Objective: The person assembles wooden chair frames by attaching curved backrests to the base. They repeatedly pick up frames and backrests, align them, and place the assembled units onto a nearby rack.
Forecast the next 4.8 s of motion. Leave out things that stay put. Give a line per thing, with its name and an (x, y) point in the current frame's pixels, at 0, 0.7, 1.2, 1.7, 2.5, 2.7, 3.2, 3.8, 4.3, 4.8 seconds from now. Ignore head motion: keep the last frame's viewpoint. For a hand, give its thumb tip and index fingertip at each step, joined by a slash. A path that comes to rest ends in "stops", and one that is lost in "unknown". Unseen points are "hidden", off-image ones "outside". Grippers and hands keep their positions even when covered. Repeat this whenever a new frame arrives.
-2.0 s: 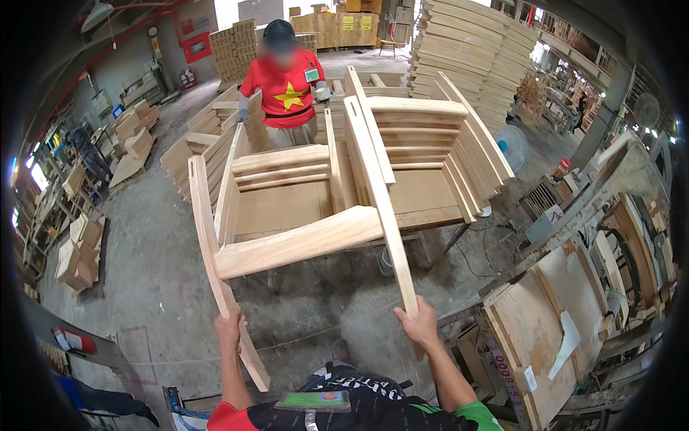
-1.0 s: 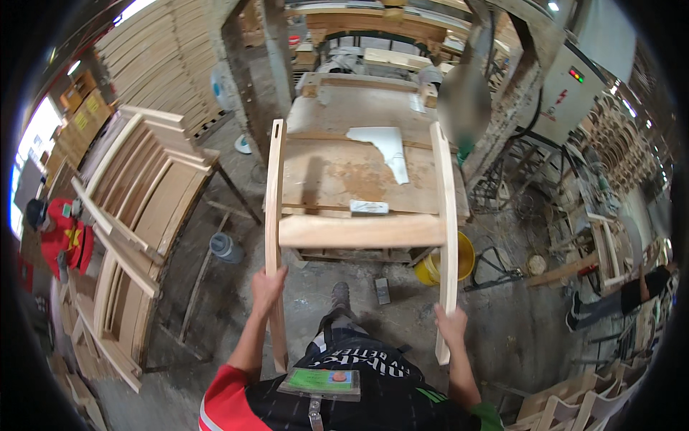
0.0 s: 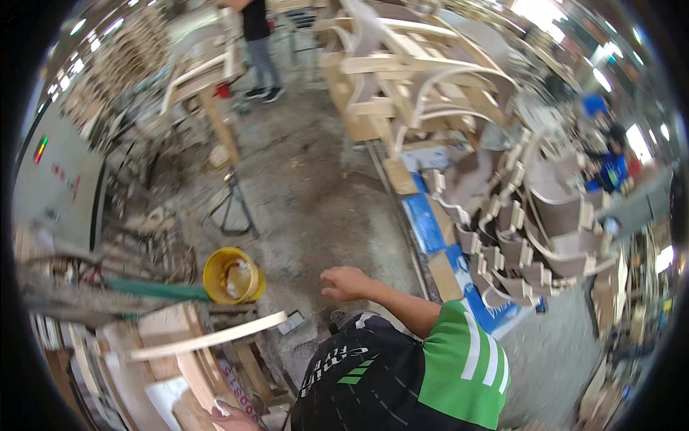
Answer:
light wooden H-shaped chair frame: (201, 386) (218, 333) (208, 338) (219, 418) stops
curved brown veneer backrest: (527, 162) (554, 174) (595, 104) (333, 93) (228, 245) (188, 257) (151, 403) outside (141, 429) (143, 429)
left hand: (217, 401)/(205, 406) (261, 298)/(256, 290) (260, 303)/(258, 298) (246, 280)/(209, 272) (167, 344)/(136, 325) (168, 378)/(135, 364) outside outside stops
right hand: (328, 293)/(328, 278) (580, 199)/(586, 199) unknown

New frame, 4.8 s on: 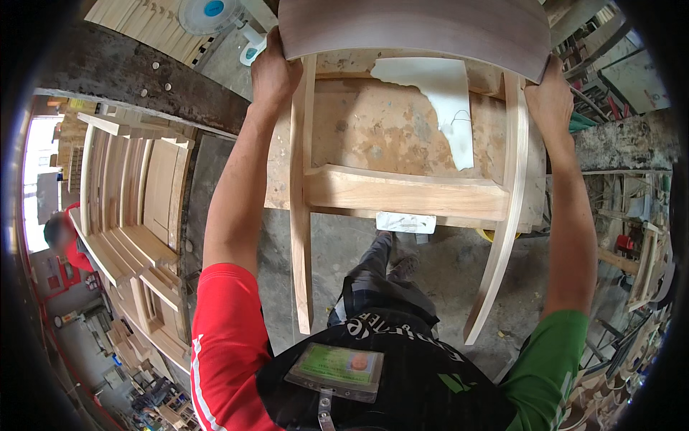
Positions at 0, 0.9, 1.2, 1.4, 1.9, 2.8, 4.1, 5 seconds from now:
light wooden H-shaped chair frame: (407, 195) (407, 195) (407, 195) (407, 195) (407, 195) (401, 189) (423, 117) (412, 50)
curved brown veneer backrest: (415, 22) (474, 16) (464, 18) (455, 15) (406, 8) outside outside outside
left hand: (297, 46)/(283, 26) (287, 37)/(281, 20) (287, 43)/(281, 22) (288, 47)/(279, 27) (300, 53)/(291, 29) (296, 187)/(280, 177) (304, 246)/(316, 246) (299, 161)/(313, 179)
right hand: (531, 70)/(546, 56) (528, 73)/(535, 71) (521, 78)/(522, 74) (523, 76)/(522, 75) unknown

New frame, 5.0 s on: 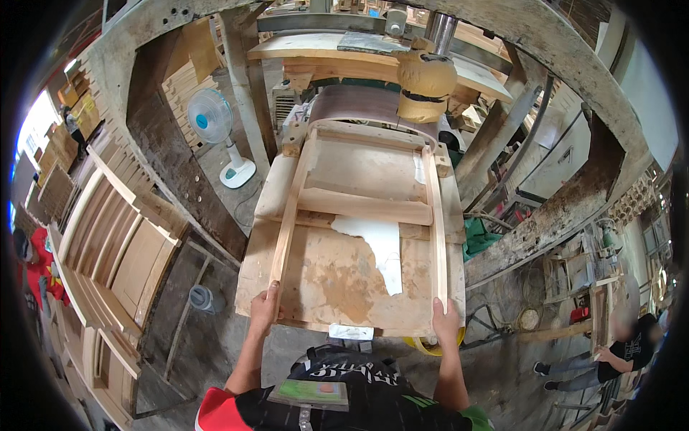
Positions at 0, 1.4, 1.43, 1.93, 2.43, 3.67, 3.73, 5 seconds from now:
curved brown veneer backrest: (371, 106) (369, 112) (369, 113) (374, 119) (373, 121) (384, 126) (386, 127) (397, 127)
right hand: (438, 300)/(441, 301) (438, 296)/(440, 300) (438, 296)/(440, 300) (438, 297)/(440, 300) (439, 296)/(442, 300) (438, 297)/(428, 299) (440, 298)/(426, 299) (440, 300)/(428, 304)

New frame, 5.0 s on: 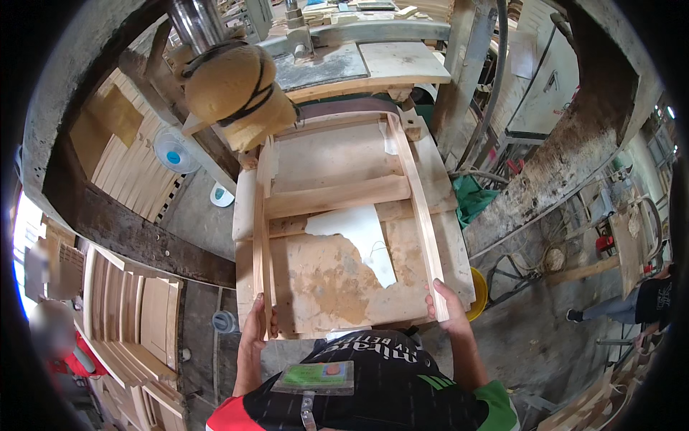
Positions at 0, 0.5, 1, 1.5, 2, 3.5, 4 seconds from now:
light wooden H-shaped chair frame: (337, 197) (335, 198) (334, 199) (334, 218) (340, 236) (379, 286) (428, 377)
curved brown veneer backrest: (339, 108) (349, 108) (322, 110) (323, 115) (331, 121) (356, 151) (492, 275)
left hand: (258, 294)/(274, 313) (261, 296)/(277, 311) (256, 297)/(275, 311) (249, 321)/(269, 334) (254, 346)/(271, 358) (419, 266)/(412, 254) (460, 317)/(451, 299)
right hand: (438, 281)/(428, 287) (441, 281)/(429, 287) (442, 281)/(428, 286) (448, 310)/(433, 313) (449, 335)/(437, 337) (424, 338)/(433, 332) (447, 418)/(450, 416)

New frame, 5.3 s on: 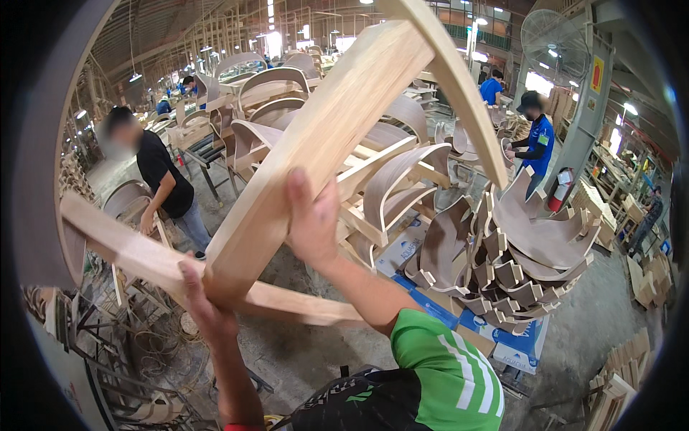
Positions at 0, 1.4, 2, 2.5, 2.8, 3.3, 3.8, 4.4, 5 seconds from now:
light wooden H-shaped chair frame: (307, 156) (343, 110) (334, 128) (333, 134) (326, 136) (325, 130) (310, 141) hidden hidden
curved brown veneer backrest: (43, 140) (284, 55) (281, 84) (284, 89) (283, 91) (279, 90) (264, 99) hidden hidden
left hand: (178, 276)/(186, 259) (252, 348)/(258, 353) (261, 328)/(266, 333) (261, 330)/(266, 334) (255, 343)/(260, 347) (280, 385)/(286, 387) outside/(351, 428) outside outside/(459, 429)
right hand: (293, 171)/(297, 155) (345, 96)/(351, 104) (334, 119)/(340, 126) (334, 126)/(336, 131) (327, 126)/(328, 137) (320, 121)/(328, 126) (286, 154)/(285, 156) (182, 315)/(175, 315) outside

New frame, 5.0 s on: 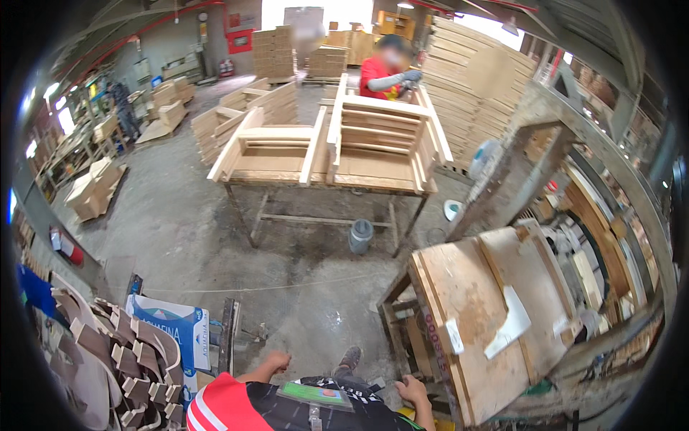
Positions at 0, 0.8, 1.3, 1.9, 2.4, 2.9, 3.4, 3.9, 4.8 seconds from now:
light wooden H-shaped chair frame: (277, 134) (277, 134) (267, 131) (268, 162) (264, 168) (285, 180) (391, 320) (468, 321) (480, 357)
left hand: (294, 356)/(293, 364) (238, 239)/(236, 245) (219, 175)/(210, 178) (215, 214)/(209, 219) (218, 206)/(217, 213) (225, 205)/(224, 212) (316, 278)/(313, 277) (421, 283)/(416, 282) (481, 360)/(491, 352)
right hand: (393, 382)/(402, 376) (358, 294)/(360, 295) (316, 188)/(316, 195) (316, 211)/(318, 219) (308, 210)/(323, 211) (337, 249)/(353, 247) (369, 414)/(372, 427) (430, 405)/(428, 415) outside

